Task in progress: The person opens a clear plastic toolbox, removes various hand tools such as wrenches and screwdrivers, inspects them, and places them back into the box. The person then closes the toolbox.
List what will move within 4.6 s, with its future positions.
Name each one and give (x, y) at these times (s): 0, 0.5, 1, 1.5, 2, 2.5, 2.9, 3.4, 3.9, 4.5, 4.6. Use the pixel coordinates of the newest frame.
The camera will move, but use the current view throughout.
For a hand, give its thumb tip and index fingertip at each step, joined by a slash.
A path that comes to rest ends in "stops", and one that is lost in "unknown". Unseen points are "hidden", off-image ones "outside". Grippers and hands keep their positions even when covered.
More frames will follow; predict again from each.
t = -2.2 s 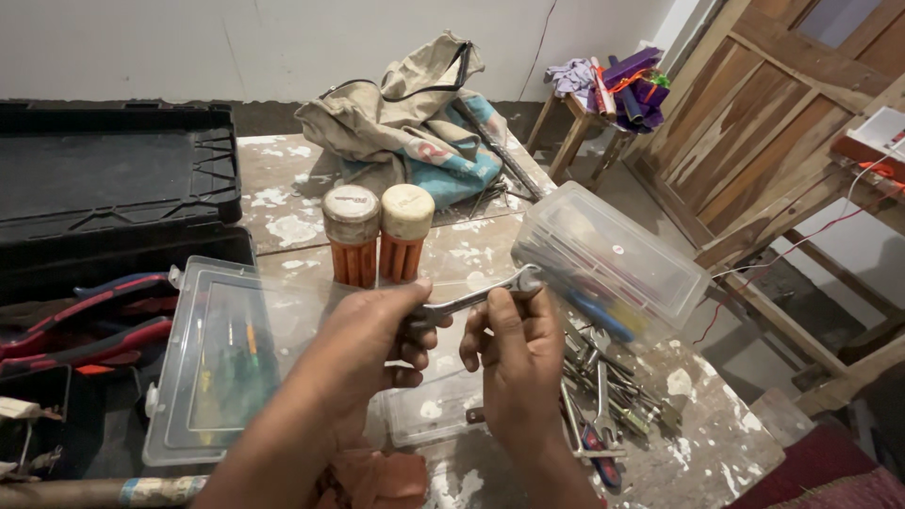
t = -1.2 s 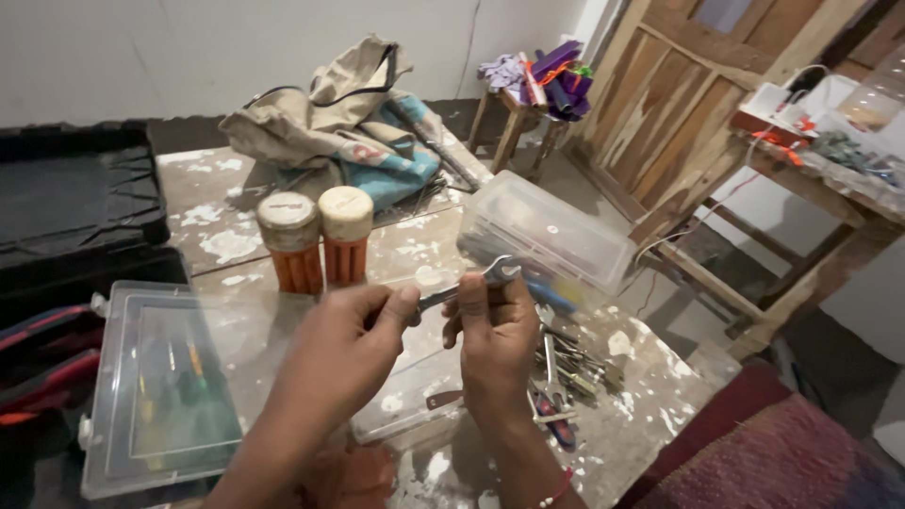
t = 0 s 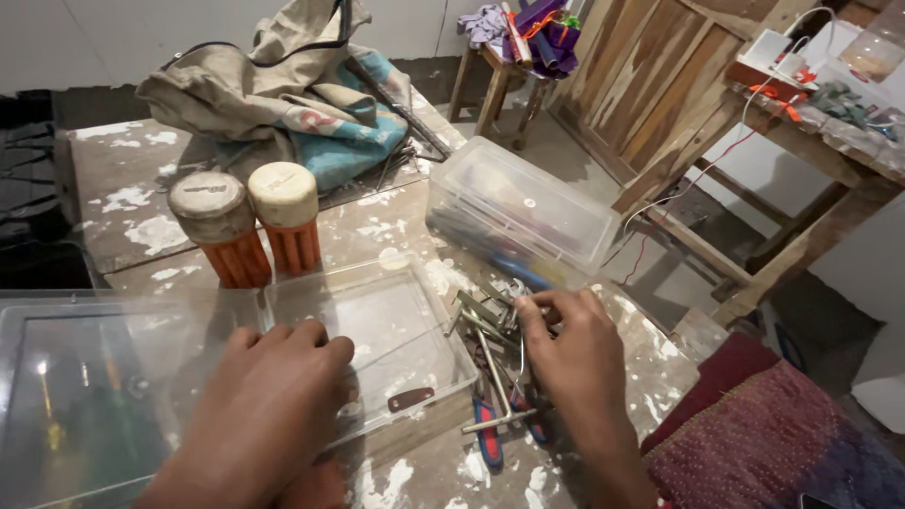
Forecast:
small flat brown metal blade: (410, 399) (410, 399) (397, 402) (318, 245) (311, 246) (295, 242) (335, 270) hidden hidden (503, 315) hidden
left hand: (340, 397)/(333, 382) (332, 402)/(329, 381) (330, 398)/(324, 381) (273, 271)/(270, 274) (268, 264)/(257, 250) (243, 255)/(234, 237) (316, 275)/(304, 272) (350, 378)/(318, 361) (342, 385)/(316, 357) (341, 380)/(326, 343) (342, 382)/(333, 341)
right hand: (520, 301)/(534, 302) (395, 395)/(420, 372) (397, 406)/(399, 396) (307, 244)/(313, 262) (327, 239)/(317, 271) (316, 263)/(342, 215) (351, 275)/(354, 252) (534, 322)/(536, 305) (557, 324)/(557, 305) (538, 324)/(541, 314) (532, 324)/(536, 313)

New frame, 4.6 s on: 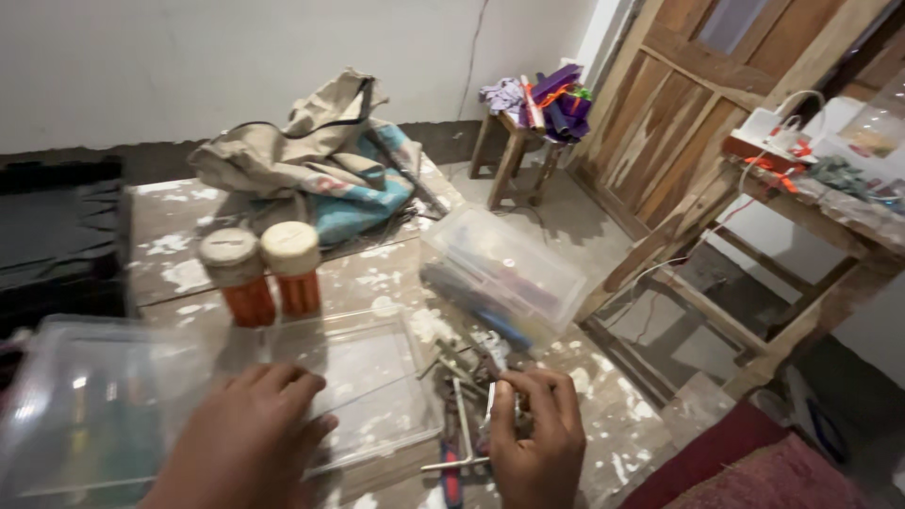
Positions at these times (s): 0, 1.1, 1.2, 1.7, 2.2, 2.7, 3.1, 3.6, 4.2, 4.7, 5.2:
orange cloth rag: hidden (371, 374) (341, 355) (282, 402) (338, 352) (279, 412) (269, 473) (273, 409) (317, 478) (323, 418) (178, 426)
clear plastic box with open hinged lid: (254, 396) (254, 396) (254, 396) (267, 395) (271, 395) (264, 394) (273, 389) (275, 395) (280, 393) (278, 391) (240, 416)
left hand: (326, 425)/(324, 386) (211, 463)/(183, 424) (262, 461)/(237, 428) (258, 446)/(247, 398) (253, 452)/(251, 405) (261, 459)/(245, 404) (250, 474)/(253, 434) (240, 465)/(236, 429) (230, 479)/(230, 431) (236, 482)/(230, 422) outside
right hand: (503, 382)/(507, 372) (388, 413)/(422, 367) (354, 390)/(389, 331) (298, 459)/(284, 415) (339, 371)/(341, 366) (295, 464)/(283, 418) outside/(265, 493) (286, 442)/(265, 413) (358, 507)/(323, 508) (332, 410)/(325, 383) (188, 419)/(188, 384)

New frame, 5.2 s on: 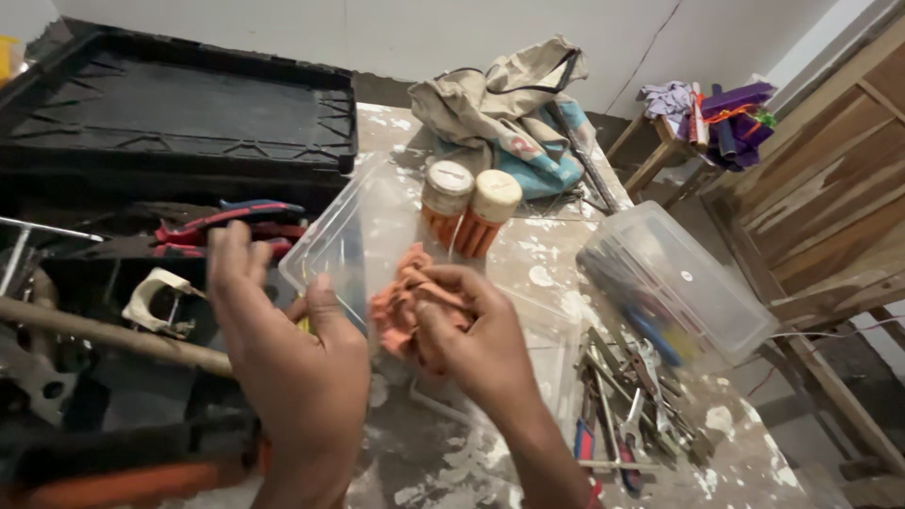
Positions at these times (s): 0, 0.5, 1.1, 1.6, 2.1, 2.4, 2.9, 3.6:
orange cloth rag: (413, 308) (338, 224) (365, 296) (391, 255) (399, 407) (391, 425) (420, 418) (462, 409)
left hand: (324, 283)/(254, 225) (302, 281)/(285, 229) (320, 274)/(286, 224) (313, 279)/(286, 229) (316, 278)/(278, 223) (338, 282)/(303, 233) (529, 371)/(532, 340) (607, 369)/(615, 359)
right hand: (422, 305)/(419, 278) (347, 238)/(339, 195) (368, 284)/(367, 270) (393, 254)/(399, 232) (422, 397)/(419, 369) (360, 448)/(395, 380) (580, 395)/(586, 380) (672, 400)/(682, 395)

